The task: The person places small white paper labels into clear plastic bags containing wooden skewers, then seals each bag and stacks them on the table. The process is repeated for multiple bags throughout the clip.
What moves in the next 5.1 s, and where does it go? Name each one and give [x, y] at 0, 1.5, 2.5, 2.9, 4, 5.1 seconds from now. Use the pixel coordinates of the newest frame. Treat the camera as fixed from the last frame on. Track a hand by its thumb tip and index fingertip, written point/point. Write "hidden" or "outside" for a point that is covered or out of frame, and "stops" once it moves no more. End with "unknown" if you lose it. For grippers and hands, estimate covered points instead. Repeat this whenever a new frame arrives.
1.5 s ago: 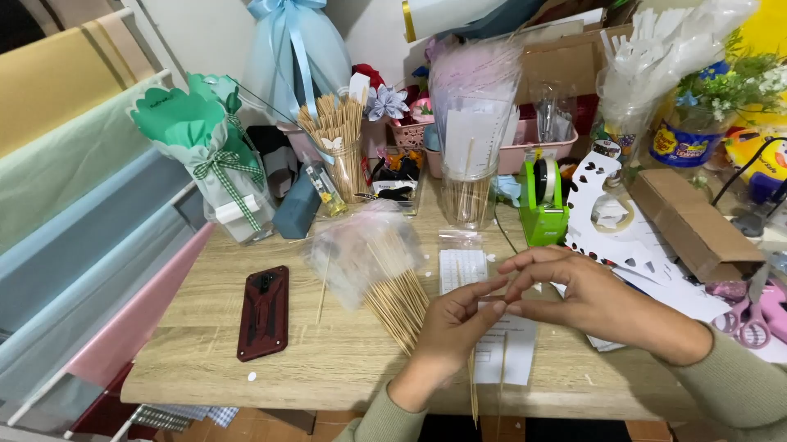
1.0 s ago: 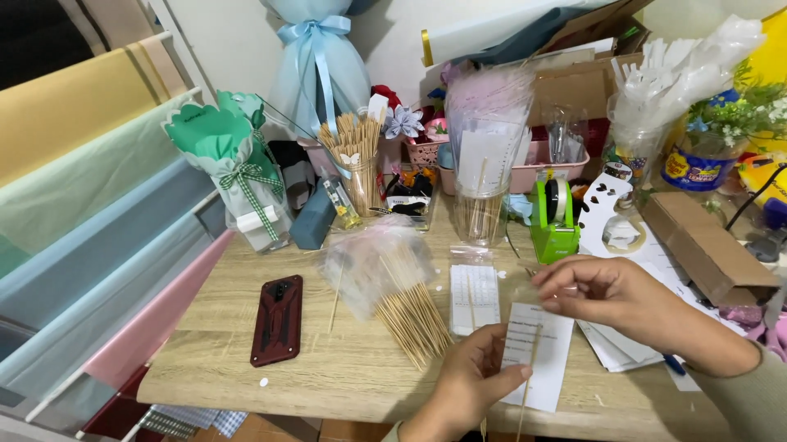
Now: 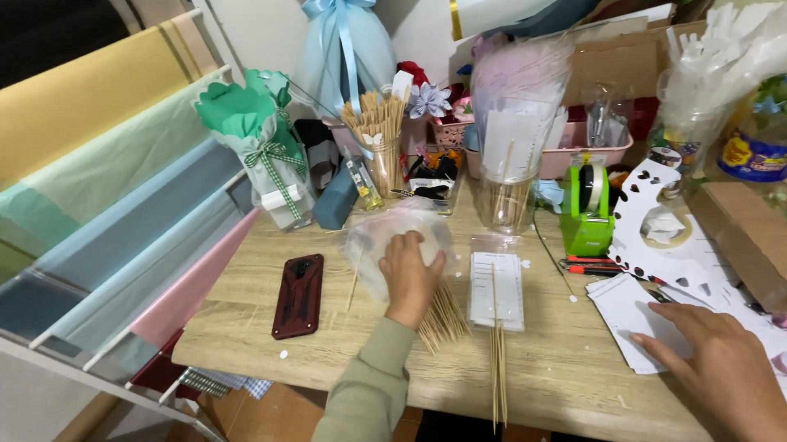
clear plastic bag with skewer: hidden [397, 247] [526, 336] [518, 349] [505, 344] [526, 346]
white paper label with printed text: hidden [683, 321] [534, 312] [540, 342] [543, 252] [541, 255]
left hand: [442, 253]/[423, 242] [392, 243]/[386, 229] [532, 359]/[506, 309] [516, 327]/[524, 319] [505, 310]/[514, 302] [507, 297]/[523, 293]
right hand: [641, 341]/[653, 307] [693, 318]/[680, 300] [544, 320]/[535, 318] [536, 340]/[527, 338] [549, 279]/[574, 184] [550, 279]/[555, 184]

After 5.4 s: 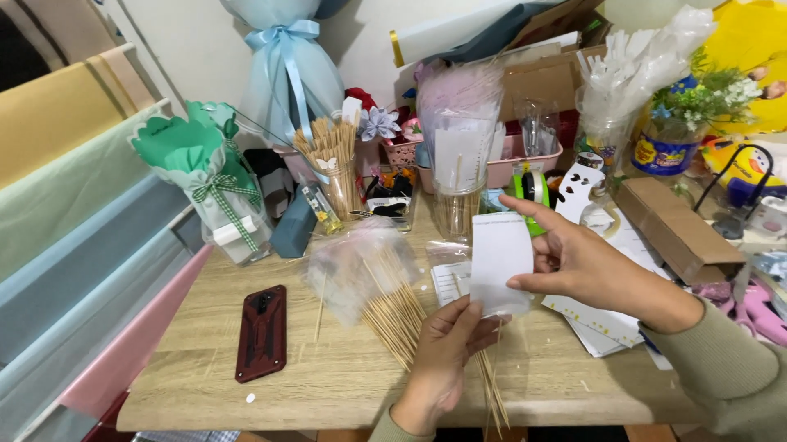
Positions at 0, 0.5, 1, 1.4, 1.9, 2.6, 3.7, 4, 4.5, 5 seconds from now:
clear plastic bag with skewer: [499, 347] [500, 347] [509, 367] [527, 403] outside outside outside [547, 441] [496, 325] [475, 282]
white paper label with printed text: [502, 264] [502, 270] [514, 291] [534, 312] [566, 348] [586, 384] [585, 398] [561, 392] [496, 306] [475, 281]
left hand: [478, 304]/[491, 297] [476, 311]/[486, 302] [485, 326]/[494, 314] [500, 352]/[516, 329] [523, 393]/[537, 362] [540, 428]/[564, 417] outside/[562, 417] [524, 417]/[543, 402] [472, 297]/[481, 284] [456, 249]/[459, 245]
right hand: [511, 286]/[498, 195] [521, 240]/[505, 219] [534, 275]/[517, 242] [560, 289]/[542, 257] [608, 334]/[584, 289] [635, 371]/[608, 322] [632, 391]/[600, 340] [610, 389]/[570, 342] [507, 265]/[492, 257] [487, 240]/[478, 220]

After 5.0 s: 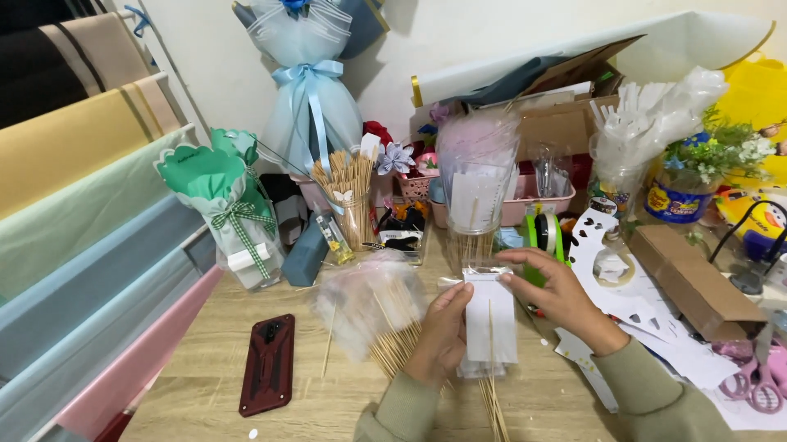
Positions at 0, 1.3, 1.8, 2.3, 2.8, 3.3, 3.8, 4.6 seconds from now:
clear plastic bag with skewer: [489, 319] [476, 337] stops
white paper label with printed text: [489, 318] [476, 338] stops
left hand: [471, 285]/[473, 280] [424, 365]/[390, 321] [427, 364]/[397, 320] [419, 362]/[387, 320] [412, 356]/[389, 324] [407, 354]/[387, 334] [391, 301]/[378, 311] [477, 292]/[467, 305]
right hand: [503, 278]/[494, 257] [524, 328]/[520, 310] [543, 318]/[540, 310] [542, 321]/[538, 313] [540, 309]/[539, 302] [544, 316]/[540, 308] [545, 322]/[536, 311] [480, 313]/[473, 283]

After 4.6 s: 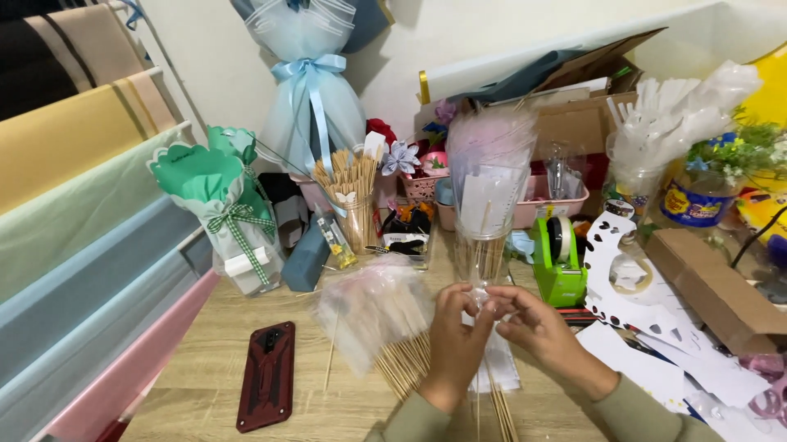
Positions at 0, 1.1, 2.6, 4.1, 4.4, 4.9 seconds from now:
clear plastic bag with skewer: [482, 307] [486, 308] [492, 332] [487, 333] [490, 327] [489, 324]
white paper label with yellow marks: [633, 366] [633, 366] [615, 348] [522, 236] [505, 236] [498, 243]
left hand: [489, 304]/[478, 317] [483, 285]/[484, 269] [490, 298]/[496, 296] [477, 292]/[483, 292] [480, 292]/[490, 294] [475, 288]/[485, 284]
right hand: [492, 326]/[483, 293] [509, 306]/[515, 260] [619, 373]/[628, 343] [525, 232]/[525, 230] [513, 237]/[508, 230] [504, 242]/[503, 240]

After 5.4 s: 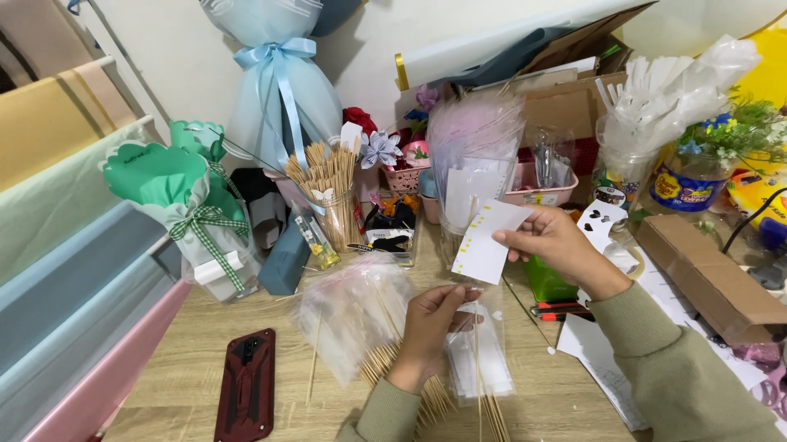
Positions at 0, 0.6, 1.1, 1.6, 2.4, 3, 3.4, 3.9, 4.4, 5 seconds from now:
clear plastic bag with skewer: [477, 329] [481, 329] [484, 332] [488, 332] [484, 325] [484, 332] [476, 333] [472, 340] [473, 362] [473, 362]
white paper label with yellow marks: [489, 241] [491, 253] [497, 253] [493, 267] [483, 296] [484, 334] [476, 336] [472, 343] [473, 363] [473, 363]
left hand: [462, 289]/[472, 287] [465, 291]/[477, 288] [470, 291]/[483, 292] [475, 294]/[489, 293] [459, 285]/[474, 291] [457, 284]/[473, 281] [454, 282]/[457, 278] [447, 302]/[434, 275] [362, 289]/[337, 297] [317, 333]/[306, 325]
right hand: [498, 237]/[494, 231] [498, 241]/[499, 244] [502, 244]/[500, 245] [499, 256]/[492, 256] [485, 254]/[478, 252] [479, 280]/[473, 289] [480, 269]/[471, 258] [469, 295]/[466, 290] [576, 314]/[577, 304] [620, 366]/[630, 338]

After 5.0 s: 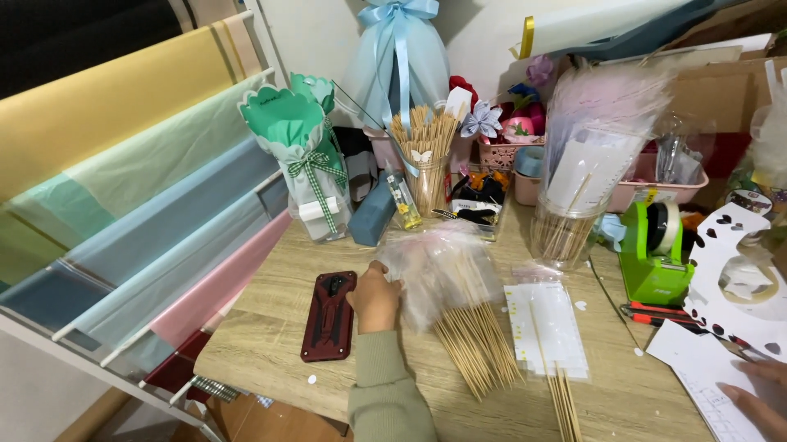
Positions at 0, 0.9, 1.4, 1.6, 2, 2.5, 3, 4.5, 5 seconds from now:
clear plastic bag with skewer: hidden [464, 240] [645, 321] [656, 304] [607, 308] [570, 307] [579, 330] [586, 347] [586, 340]
plain white paper label: hidden hidden hidden hidden hidden [702, 360] [712, 369] [605, 270] [596, 284]
left hand: [395, 282]/[386, 274] [459, 315]/[405, 282] [619, 401]/[567, 352] [609, 365]/[559, 307] [600, 279]/[604, 263] [579, 280]/[582, 267] [597, 294]/[599, 280] [599, 291]/[606, 295] [591, 280]/[603, 282]
right hand: [715, 387]/[735, 362] [719, 379]/[728, 337] [644, 338]/[650, 304] [643, 356]/[672, 275] [600, 343]/[639, 272] [706, 352]/[720, 335] [729, 375]/[736, 352] [614, 285]/[609, 262] [626, 249]/[618, 234]

